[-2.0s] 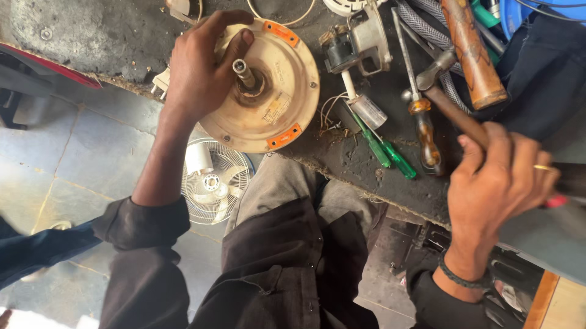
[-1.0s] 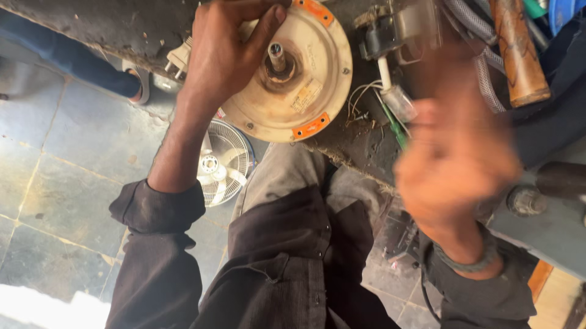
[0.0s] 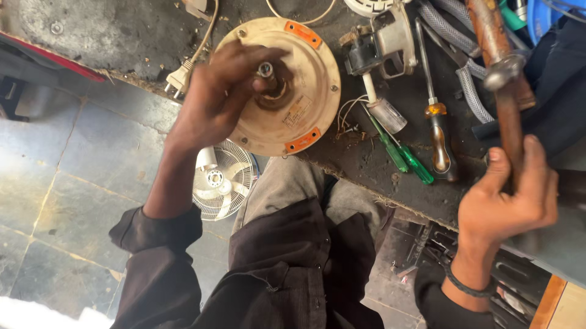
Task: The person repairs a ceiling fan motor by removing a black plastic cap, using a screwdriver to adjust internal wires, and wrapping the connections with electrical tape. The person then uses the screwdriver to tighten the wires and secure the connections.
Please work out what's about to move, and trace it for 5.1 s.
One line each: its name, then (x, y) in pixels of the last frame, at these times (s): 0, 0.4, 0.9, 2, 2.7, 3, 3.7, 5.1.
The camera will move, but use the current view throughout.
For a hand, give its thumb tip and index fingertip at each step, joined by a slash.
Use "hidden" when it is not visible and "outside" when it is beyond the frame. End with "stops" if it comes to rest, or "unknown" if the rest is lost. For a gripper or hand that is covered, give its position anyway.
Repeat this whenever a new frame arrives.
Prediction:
wooden-handled ball-peen hammer: (513, 142) (493, 149) (488, 145) (478, 152) stops
dark cloth rag: (559, 87) (559, 87) (559, 87) outside (350, 108) (353, 77) (345, 73) (291, 75)
round cream ceiling fan motor: (275, 88) (276, 83) (272, 81) (288, 89) (276, 85) stops
left hand: (261, 81)/(278, 55) (275, 82)/(258, 49) (274, 76)/(252, 51) (256, 68)/(259, 61) (250, 63)/(264, 40) (248, 65)/(260, 35) (248, 78)/(263, 45) (250, 69)/(246, 59)
right hand: (499, 163)/(527, 149) (482, 163)/(504, 148) (476, 160)/(498, 147) (549, 129)/(573, 126) (284, 131)/(283, 98) (281, 97)/(287, 66) (294, 105)/(286, 74) (273, 132)/(283, 96)

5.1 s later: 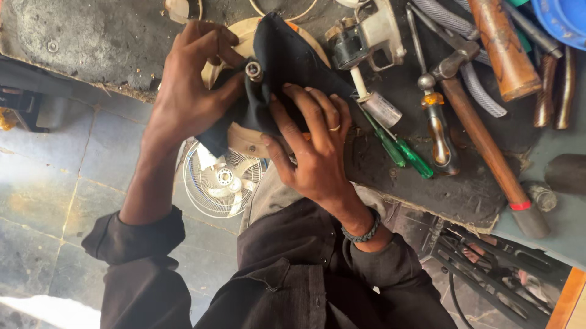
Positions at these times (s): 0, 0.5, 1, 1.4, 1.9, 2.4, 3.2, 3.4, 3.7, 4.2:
dark cloth rag: (279, 78) (273, 83) (234, 107) (228, 50) (231, 45) (216, 61) (235, 56) (231, 54) (223, 82) (226, 55)
left hand: (239, 75)/(233, 65) (243, 51)/(233, 37) (212, 87)/(206, 77) (249, 91)/(259, 60) (256, 102)/(251, 85) (247, 119)/(250, 92) (256, 99)/(273, 69) (251, 90)/(263, 65) (262, 100)/(238, 89) (255, 97)/(253, 68)
right hand: (265, 135)/(273, 100) (223, 168)/(247, 111) (311, 124)/(314, 105) (286, 126)/(297, 99) (267, 133)/(287, 99) (266, 139)/(282, 101) (261, 139)/(281, 104) stops

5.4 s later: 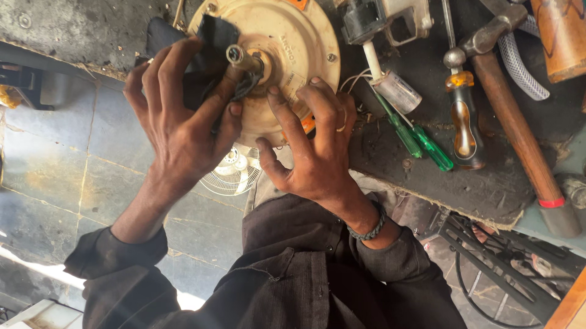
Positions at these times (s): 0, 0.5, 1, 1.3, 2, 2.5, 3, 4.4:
dark cloth rag: (203, 59) (206, 32) (246, 25) (246, 2) (237, 3) outside stops
larger green-handled screwdriver: (424, 140) (424, 140) (424, 140) (424, 140) (424, 140) (424, 140) hidden (447, 147)
round cream ceiling fan motor: (263, 68) (259, 66) (256, 67) (263, 63) (273, 59) (279, 53) (254, 50) (244, 84)
left hand: (238, 102)/(234, 71) (232, 64)/(252, 26) (274, 57)/(298, 9) (267, 63)/(286, 38) (233, 61)/(247, 44) outside (235, 74)/(241, 4) (225, 83)/(251, 53)
right hand: (261, 141)/(272, 95) (258, 146)/(270, 98) (257, 146)/(272, 97) (265, 139)/(274, 93) (273, 136)/(285, 90) (280, 129)/(291, 84) (426, 125)/(440, 113) (450, 158)/(454, 153)

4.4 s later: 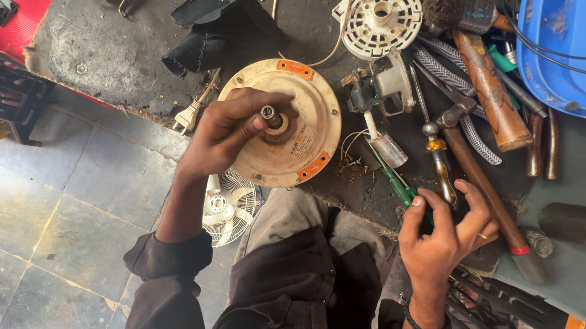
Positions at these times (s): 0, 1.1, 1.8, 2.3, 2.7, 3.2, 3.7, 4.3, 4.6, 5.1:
larger green-handled screwdriver: (414, 194) (421, 200) (457, 215) (333, 157) (317, 138) (303, 119) (296, 143) (284, 114) (317, 153) (317, 154)
left hand: (268, 119)/(286, 103) (272, 118)/(275, 101) (287, 125)/(257, 95) (277, 113)/(279, 103) (274, 114)/(278, 102) (270, 114)/(275, 101) (274, 113)/(275, 100) (278, 111)/(281, 100) stops
right hand: (418, 201)/(421, 198) (420, 211)/(425, 203) (459, 222)/(466, 217) (330, 168)/(343, 153) (311, 151)/(317, 134) (285, 138)/(290, 128) (277, 152)/(285, 132) (295, 127)/(274, 130) (298, 152)/(305, 135) (302, 153)/(309, 137)

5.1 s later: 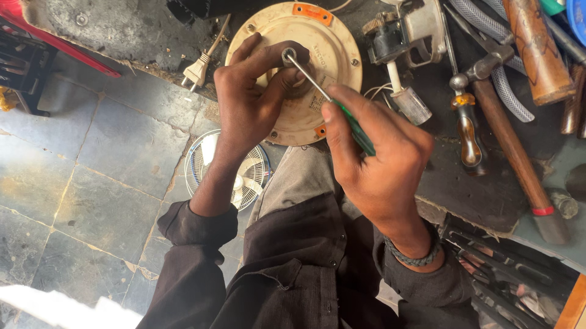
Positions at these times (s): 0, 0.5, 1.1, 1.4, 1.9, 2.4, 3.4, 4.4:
larger green-handled screwdriver: (342, 111) (314, 85) (314, 68) (362, 91) (367, 101) (357, 98) hidden (335, 33)
left hand: (297, 69)/(301, 54) (290, 62)/(297, 44) (297, 62)/(299, 46) (293, 62)/(291, 38) (288, 45)/(286, 38) (281, 40)/(289, 38) (285, 79)/(289, 62) (306, 74)/(313, 45)
right hand: (329, 106)/(336, 87) (330, 71)/(295, 87) (316, 58)/(291, 72) (347, 91)/(352, 73) (349, 95)/(357, 73) (344, 101)/(348, 82) (304, 76)/(331, 62) (323, 50)/(347, 53)

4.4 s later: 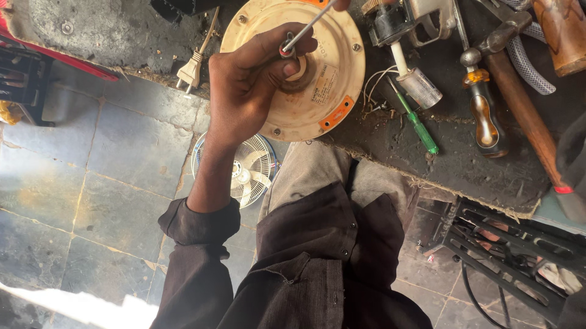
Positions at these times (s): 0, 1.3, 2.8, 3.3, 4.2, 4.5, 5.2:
larger green-handled screwdriver: (322, 13) (468, 167) (407, 181) (344, 142) (465, 64) (469, 68) (496, 91)
round cream ceiling fan motor: (293, 68) (299, 67) (276, 64) (280, 64) (271, 66) stops
left hand: (295, 61)/(300, 28) (280, 57)/(274, 37) (260, 51)/(260, 32) (264, 49)/(268, 35) outside (247, 17)/(255, 5) (229, 9)/(241, 10)
right hand: (310, 32)/(337, 34) (425, 175)/(437, 168) (394, 189)/(389, 157) (329, 145)/(322, 119) (462, 97)/(468, 67) (468, 94)/(473, 70) (483, 135)/(490, 126)

